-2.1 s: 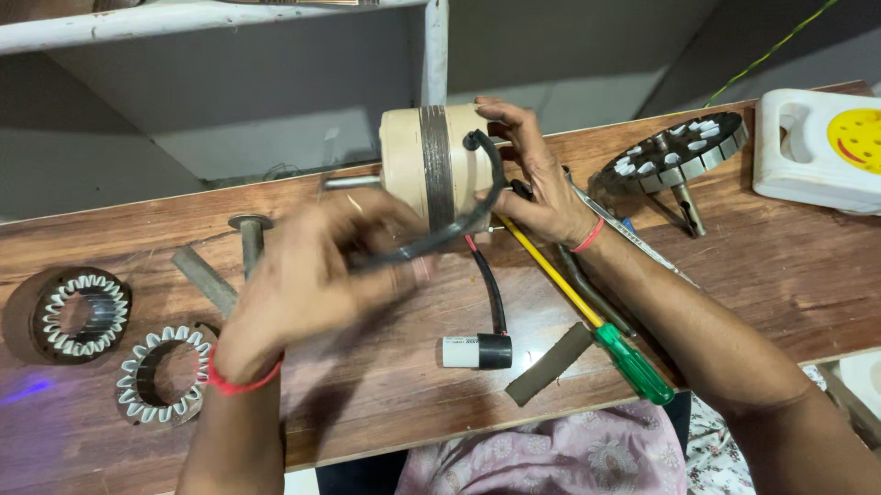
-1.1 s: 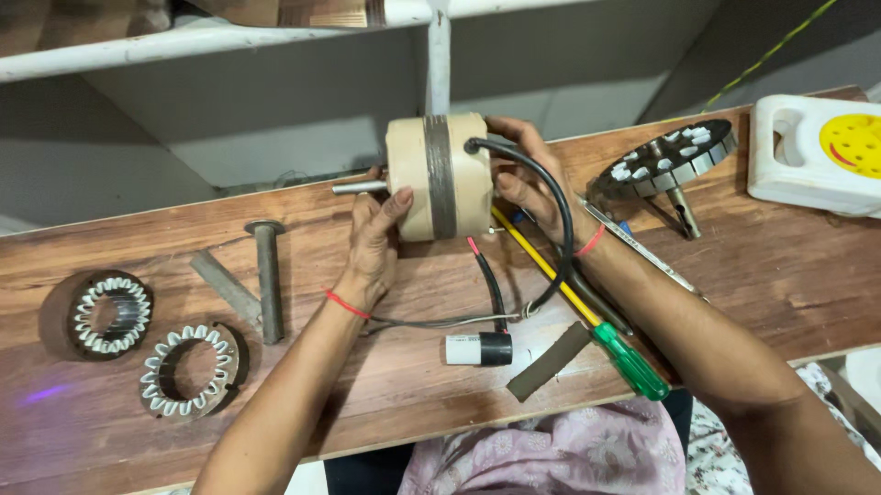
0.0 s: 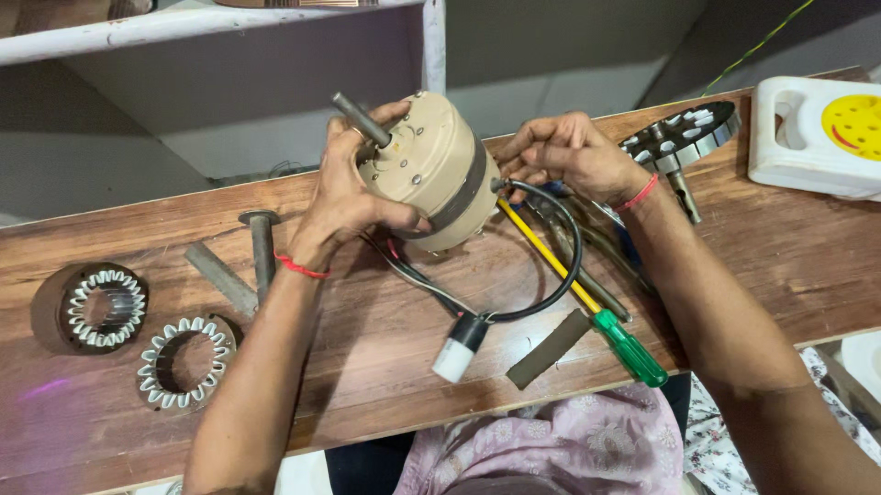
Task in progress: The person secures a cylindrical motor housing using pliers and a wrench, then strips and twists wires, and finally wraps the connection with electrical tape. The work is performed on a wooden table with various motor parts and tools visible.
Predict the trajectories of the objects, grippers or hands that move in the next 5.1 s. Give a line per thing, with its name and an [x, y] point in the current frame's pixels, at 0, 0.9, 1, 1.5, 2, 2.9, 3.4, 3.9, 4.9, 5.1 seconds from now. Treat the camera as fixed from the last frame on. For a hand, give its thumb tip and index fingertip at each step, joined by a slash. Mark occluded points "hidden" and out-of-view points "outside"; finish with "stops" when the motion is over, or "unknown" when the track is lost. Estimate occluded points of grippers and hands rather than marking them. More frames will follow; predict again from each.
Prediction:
beige cylindrical motor: [429, 172] [453, 168] [454, 166] [438, 154] stops
black power cable with wire ends: [567, 282] [567, 282] [567, 282] [522, 273] [531, 281] [505, 265] [482, 229] [470, 212] [470, 214] [489, 239]
brown sandpaper strip: [549, 349] [549, 349] [549, 349] [549, 349] [542, 322] [533, 221] [545, 172] [554, 160] [559, 152] [576, 126]
left hand: [417, 222]/[402, 109] [420, 226]/[466, 119] [419, 226]/[467, 112] [533, 372]/[519, 324] [526, 372]/[518, 326] [510, 283]/[509, 195] [474, 251]/[484, 214] [461, 242]/[454, 199] [450, 236]/[455, 208] [457, 248]/[478, 224]
right hand: [526, 158]/[505, 156] [524, 225]/[537, 199] [525, 225]/[538, 195] [519, 216]/[526, 202] [514, 260]/[534, 246] [559, 253]/[547, 237] [554, 233]/[537, 215] [550, 195]/[533, 202] [547, 179]/[532, 189] [565, 163]/[553, 174]

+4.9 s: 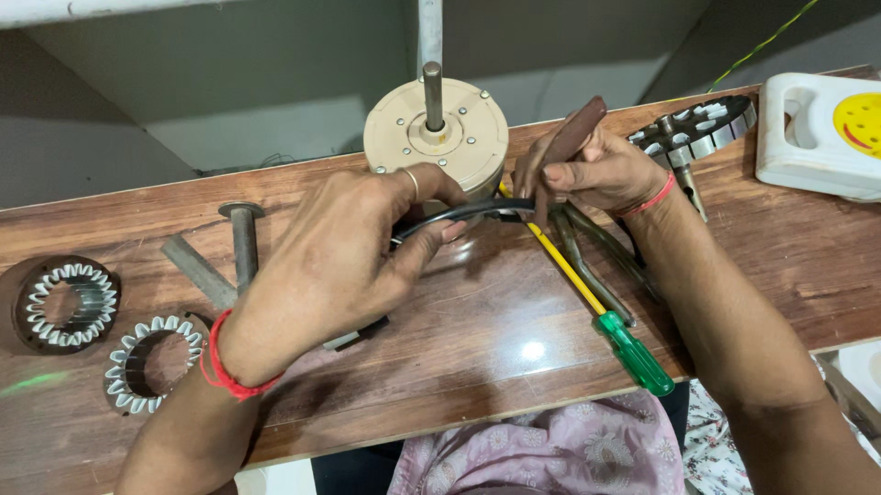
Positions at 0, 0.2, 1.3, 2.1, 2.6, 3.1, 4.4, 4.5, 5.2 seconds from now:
black power cable with wire ends: [468, 210] [488, 237] [542, 259] [512, 252] [501, 314] [504, 319] [520, 334] stops
brown sandpaper strip: [566, 147] [588, 118] [538, 263] [538, 263] [538, 263] hidden hidden hidden hidden
left hand: [445, 235]/[451, 204] [453, 247]/[476, 223] [514, 278]/[519, 251] [509, 194]/[508, 151] [464, 243]/[481, 219] [502, 224]/[489, 160] [474, 205]/[473, 208] stops
right hand: [550, 175]/[534, 185] [571, 158]/[557, 169] [574, 260]/[526, 239] [538, 275]/[502, 246] [508, 171]/[506, 154] [492, 182]/[492, 172] [521, 168]/[521, 188] [519, 166]/[525, 192] [531, 169]/[520, 142]

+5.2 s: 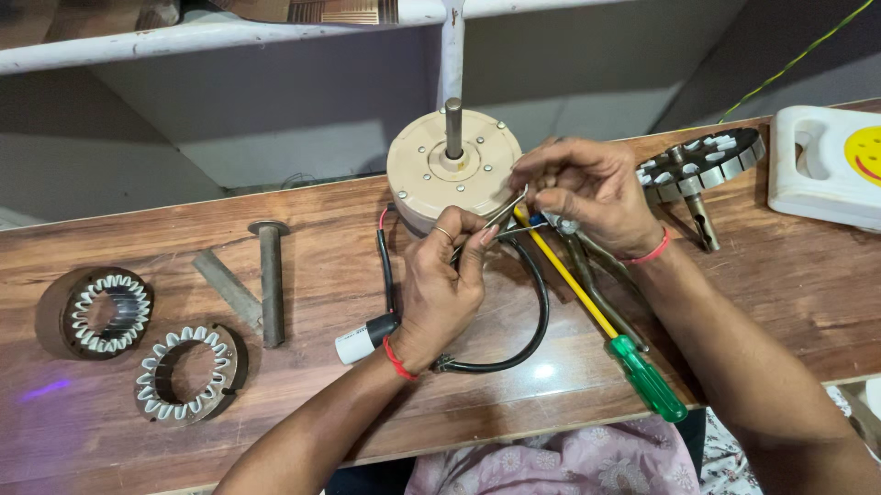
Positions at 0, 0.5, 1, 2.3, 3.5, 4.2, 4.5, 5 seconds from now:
left hand: [490, 231]/[485, 233] [491, 233]/[477, 238] [473, 217]/[466, 225] [491, 226]/[493, 231] [499, 234]/[493, 233] [492, 232]/[488, 229] [499, 234]/[496, 214] [543, 298]/[498, 299]
right hand: [546, 196]/[536, 170] [520, 192]/[527, 194] [546, 158]/[547, 170] [528, 216]/[522, 192] [538, 219]/[531, 192] [527, 185]/[546, 210] [529, 228]/[517, 205] [528, 274]/[536, 269]

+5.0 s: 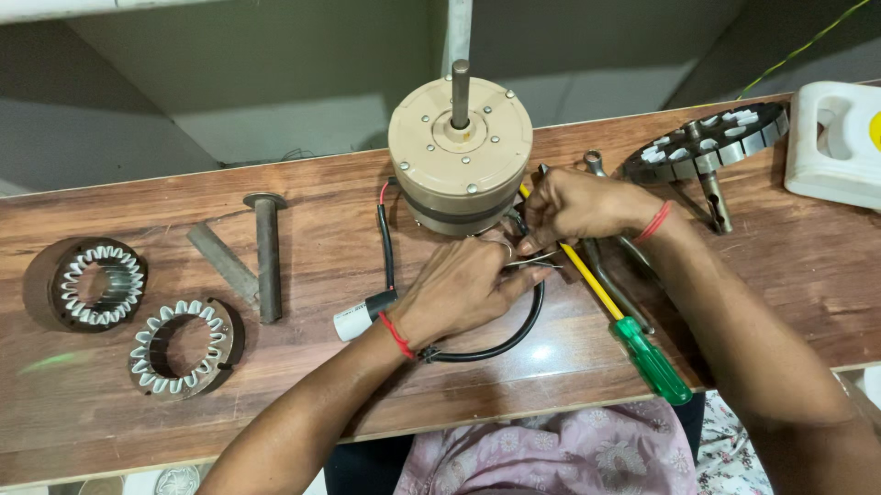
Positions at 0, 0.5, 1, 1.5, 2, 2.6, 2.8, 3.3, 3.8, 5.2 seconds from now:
black power cable with wire ends: [523, 334] [540, 336] [569, 342] [587, 339] [564, 332] [550, 328] [581, 332] [591, 327] [576, 324] [595, 329]
left hand: [548, 278]/[501, 279] [536, 288]/[519, 261] [526, 276]/[506, 257] [522, 275]/[496, 249] [517, 267]/[500, 239] [506, 232]/[473, 101] [500, 213]/[407, 64] [505, 184]/[416, 97] [508, 189]/[413, 97] [510, 190]/[417, 99]
right hand: [532, 254]/[540, 249] [531, 245]/[543, 235] [536, 233]/[541, 227] [531, 224]/[539, 224] [529, 225]/[533, 222] [522, 233]/[526, 235] [521, 221]/[533, 226] [526, 216]/[541, 217] [527, 219]/[537, 208] [534, 211]/[545, 212]

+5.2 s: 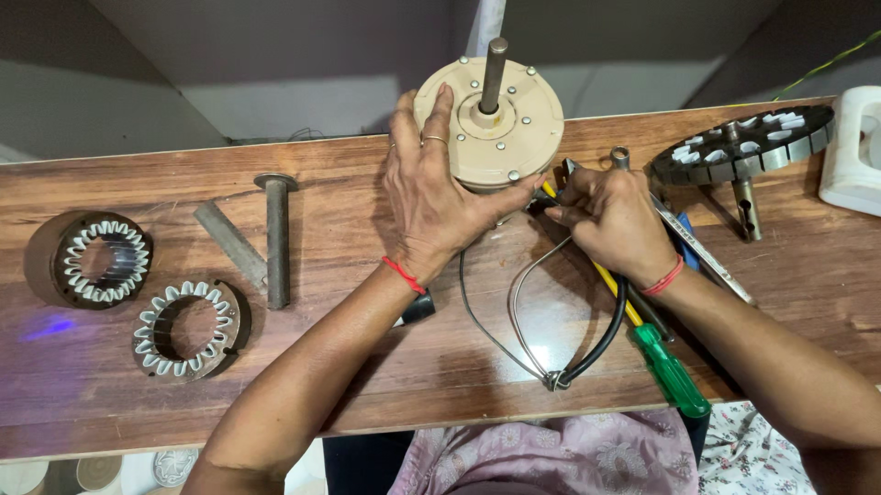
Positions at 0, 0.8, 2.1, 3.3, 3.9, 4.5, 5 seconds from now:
white cylindrical capacitor: [378, 308] [378, 308] [481, 294] [552, 233] [542, 248] [533, 255] [537, 258]
black capacitor cap: [418, 307] [418, 307] [498, 262] [538, 246] hidden hidden hidden
left hand: [535, 184]/[446, 86] [507, 200]/[440, 84] [452, 244]/[449, 233] [527, 264]/[525, 223] [507, 267]/[501, 237] [507, 273]/[491, 251] [492, 272]/[487, 255]
right hand: [556, 207]/[567, 209] [553, 197]/[561, 189] [522, 299]/[526, 256] [529, 256]/[523, 235] [522, 280]/[523, 253] [517, 283]/[532, 246] [520, 289]/[537, 253]

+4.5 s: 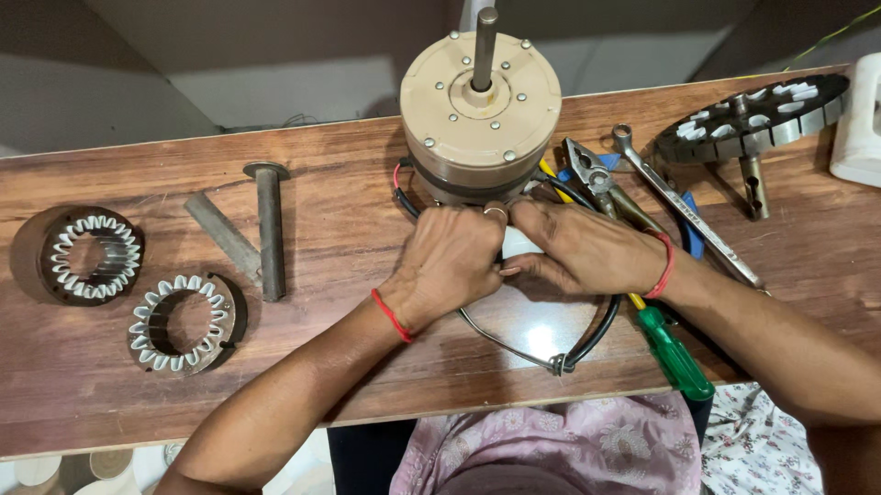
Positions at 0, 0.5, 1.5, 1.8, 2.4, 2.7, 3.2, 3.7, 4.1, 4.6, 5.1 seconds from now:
white cylindrical capacitor: [520, 243] [524, 247] [520, 250] [535, 247] [516, 234] [532, 220] [555, 199] [552, 201] [556, 209] [532, 247] [518, 252]
black capacitor cap: hidden hidden hidden hidden [480, 239] [478, 236] [465, 204] [448, 208] [452, 217] [462, 222] [472, 227]
left hand: [500, 264]/[484, 242] [485, 262]/[479, 246] [483, 265]/[476, 250] [494, 264]/[493, 229] [471, 248]/[463, 234] [475, 257]/[481, 227] [459, 238]/[477, 181] [469, 240]/[470, 193] [463, 251]/[474, 202] [471, 255]/[490, 201] [485, 266]/[501, 210]
right hand: [510, 274]/[524, 235] [512, 279]/[530, 242] [515, 278]/[530, 235] [514, 274]/[501, 250] [521, 263]/[525, 229] [536, 249]/[516, 216] [563, 223]/[534, 192] [565, 221]/[533, 195] [583, 218]/[537, 201] [547, 265]/[517, 229] [497, 274]/[487, 234]

